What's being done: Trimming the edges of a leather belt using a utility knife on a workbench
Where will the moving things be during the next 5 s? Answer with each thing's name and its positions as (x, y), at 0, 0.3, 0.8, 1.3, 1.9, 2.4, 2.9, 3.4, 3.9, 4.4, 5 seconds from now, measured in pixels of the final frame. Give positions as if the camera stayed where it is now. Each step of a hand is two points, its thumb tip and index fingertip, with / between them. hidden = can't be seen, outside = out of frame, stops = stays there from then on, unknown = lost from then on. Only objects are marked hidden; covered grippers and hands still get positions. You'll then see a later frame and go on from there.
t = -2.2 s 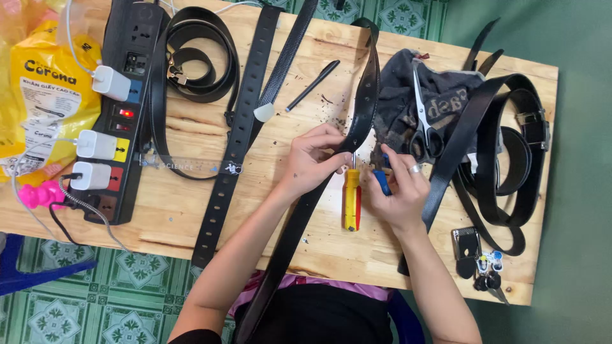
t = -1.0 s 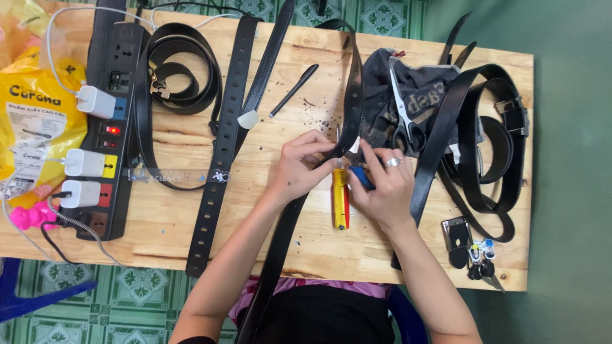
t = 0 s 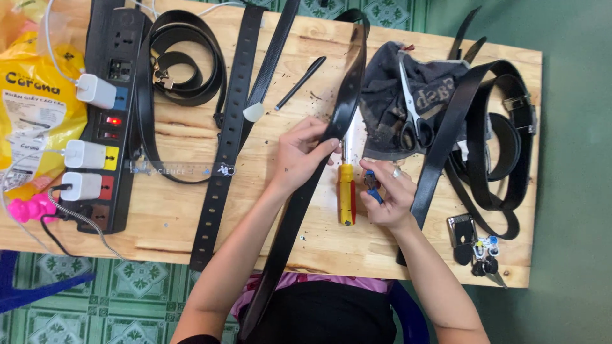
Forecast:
black leather belt strap: (323, 153) (327, 155) (335, 153) (338, 153) (336, 154) (326, 155) (340, 155) (343, 155) (333, 153) (323, 156) (310, 148)
blue-handled cutting pliers: (372, 185) (373, 171) (369, 168) (369, 168) (366, 170) (377, 169) (369, 169) (370, 169) (381, 169) (374, 160) (386, 156)
left hand: (338, 141)/(340, 129) (341, 143)/(343, 127) (349, 152)/(352, 136) (349, 153)/(355, 139) (344, 154)/(354, 143) (342, 150)/(346, 138) (355, 156)/(354, 145) (352, 157)/(354, 145) (344, 148)/(345, 141) (328, 134)/(343, 128) (325, 130)/(326, 112)
right hand: (356, 193)/(360, 161) (361, 164)/(374, 139) (359, 157)/(374, 133) (360, 158)/(376, 135) (355, 162)/(367, 139) (363, 163)/(370, 141) (359, 159)/(377, 135) (359, 160)/(372, 139) (369, 158)/(384, 133) (364, 153)/(380, 134) (338, 193)/(347, 155)

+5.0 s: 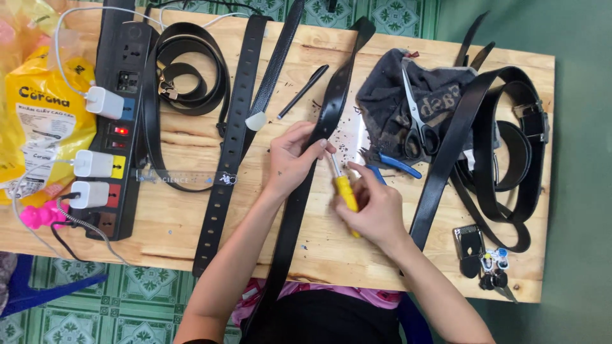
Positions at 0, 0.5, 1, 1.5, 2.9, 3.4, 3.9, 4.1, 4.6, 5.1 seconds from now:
black leather belt strap: (311, 158) (307, 152) (302, 153) (309, 150) (338, 172) (332, 163) (324, 162) (324, 166) (318, 159) (316, 161)
yellow and red screwdriver: (344, 190) (350, 178) (358, 174) (354, 175) (366, 183) (362, 195) (375, 254) (383, 215) (355, 185) (361, 183)
left hand: (326, 140)/(327, 122) (317, 134)/(320, 118) (315, 134)/(324, 116) (310, 141)/(326, 125) (346, 166)/(345, 163) (343, 155)/(336, 157) (330, 140)/(326, 148) (316, 140)/(326, 138) (318, 128)/(328, 135) (320, 124)/(325, 128)
right hand: (339, 204)/(348, 165) (348, 187)/(344, 166) (358, 182)/(355, 160) (359, 178)/(357, 159) (360, 171)/(365, 163) (358, 185)/(361, 160) (374, 245)/(375, 206) (382, 206)/(382, 175) (356, 180)/(360, 153) (364, 177)/(365, 153)

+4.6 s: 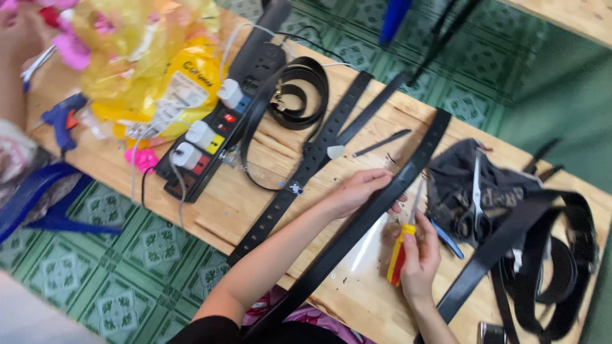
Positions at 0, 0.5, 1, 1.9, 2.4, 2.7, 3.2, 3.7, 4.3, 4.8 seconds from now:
black leather belt strap: (380, 204) (380, 204) (376, 200) (381, 217) (389, 232) (393, 236) (398, 232) (399, 235) (401, 233) (386, 227)
yellow and red screwdriver: (405, 239) (411, 239) (411, 239) (420, 247) (428, 242) (424, 244) (423, 243) (429, 244) (434, 248) (439, 247)
left hand: (390, 178)/(396, 187) (396, 175)/(399, 180) (390, 172)/(393, 179) (403, 191)/(407, 194) (408, 220)/(410, 221) (403, 222)/(410, 219) (403, 225)/(406, 222) (413, 225)/(412, 224) (401, 226)/(406, 227) (399, 208)/(407, 216)
right hand: (409, 234)/(419, 212) (416, 234)/(422, 215) (417, 237)/(420, 219) (423, 233)/(423, 220) (410, 224)/(429, 216) (410, 231)/(426, 217) (402, 239)/(418, 219) (401, 237)/(418, 224) (399, 239)/(422, 234) (411, 234)/(430, 234)

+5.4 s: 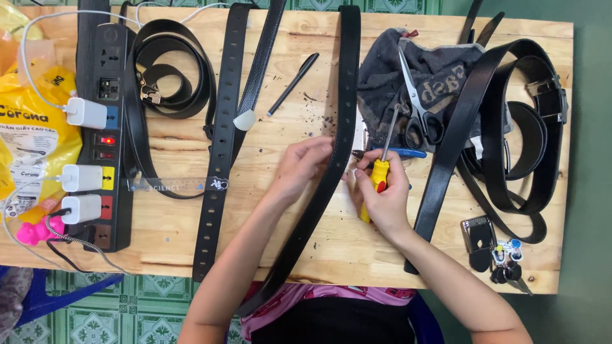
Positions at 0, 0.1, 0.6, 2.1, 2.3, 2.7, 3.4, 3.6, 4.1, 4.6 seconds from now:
black leather belt strap: (330, 181) (328, 181) (304, 165) (297, 163) (298, 164) (302, 164) (321, 162) (316, 159) (291, 158) (294, 156)
yellow and red screwdriver: (379, 175) (378, 174) (350, 191) (355, 193) (355, 192) (357, 192) (359, 186) (355, 178) (333, 159) (337, 159)
left hand: (334, 151)/(342, 138) (339, 157)/(344, 141) (310, 130)/(315, 118) (319, 135)/(318, 122) (318, 136)/(317, 121) (322, 136)/(323, 122) (341, 155)/(341, 136) (334, 149)/(333, 131) (298, 126)/(307, 104) (299, 132)/(314, 109)
right hand: (360, 170)/(369, 153) (363, 170)/(369, 151) (346, 191)/(343, 155) (348, 186)/(336, 160) (349, 185)/(336, 159) (349, 185)/(338, 160) (354, 175)/(346, 147) (355, 176)/(346, 154) (346, 181)/(344, 151) (353, 177)/(347, 149)

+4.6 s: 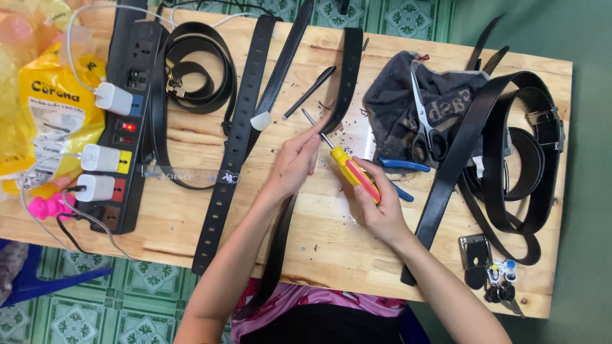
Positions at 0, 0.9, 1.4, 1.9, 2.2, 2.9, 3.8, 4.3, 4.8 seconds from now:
black leather belt strap: (306, 158) (319, 158) (311, 160) (314, 159) (316, 159) (326, 166) (310, 172) (302, 150) (313, 158)
yellow and red screwdriver: (346, 164) (350, 160) (348, 164) (349, 164) (348, 165) (355, 171) (388, 228) (377, 168) (365, 178)
left hand: (313, 135)/(329, 116) (333, 147)/(339, 127) (333, 150)/(330, 134) (333, 153)/(331, 138) (330, 157)/(337, 141) (339, 160)/(341, 156) (325, 143)/(320, 125) (325, 140)/(312, 114) (328, 150)/(337, 132)
right hand: (359, 182)/(356, 155) (360, 182)/(356, 156) (359, 181)/(355, 156) (362, 183)/(357, 159) (355, 185)/(358, 163) (358, 182)/(354, 154) (389, 235)/(387, 202) (370, 178)/(379, 144) (363, 190)/(365, 158)

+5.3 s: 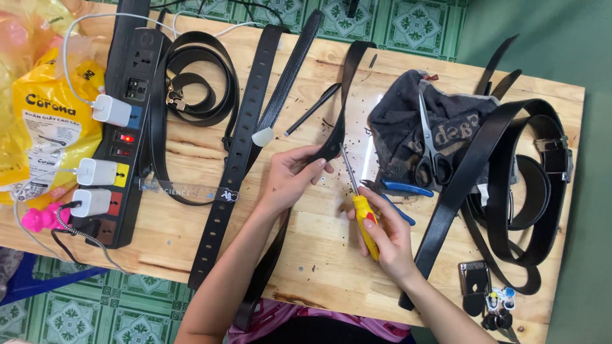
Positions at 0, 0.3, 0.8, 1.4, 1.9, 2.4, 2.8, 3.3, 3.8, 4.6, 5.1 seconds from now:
black leather belt strap: (308, 167) (305, 164) (306, 171) (312, 180) (351, 196) (334, 202) (321, 189) (307, 178) (304, 177) (276, 176) (288, 181)
yellow and red screwdriver: (362, 210) (357, 210) (365, 210) (370, 214) (368, 200) (360, 209) (358, 216) (352, 219) (350, 223) (351, 235) (359, 214)
left hand: (326, 162)/(331, 147) (324, 156)/(330, 142) (310, 158)/(330, 143) (316, 173)/(342, 162) (351, 193)/(368, 178) (359, 200)/(354, 198) (342, 185)/(344, 185) (330, 170)/(335, 160) (323, 164)/(328, 148) (287, 136)/(284, 147) (298, 140)/(299, 150)
right hand: (368, 223)/(360, 190) (361, 221)/(352, 188) (375, 216)/(355, 186) (379, 220)/(372, 178) (372, 208)/(376, 187) (359, 216)/(355, 187) (368, 223)/(344, 189) (357, 232)/(342, 198) (353, 237)/(338, 200) (351, 247)/(343, 212) (362, 227)/(357, 194)

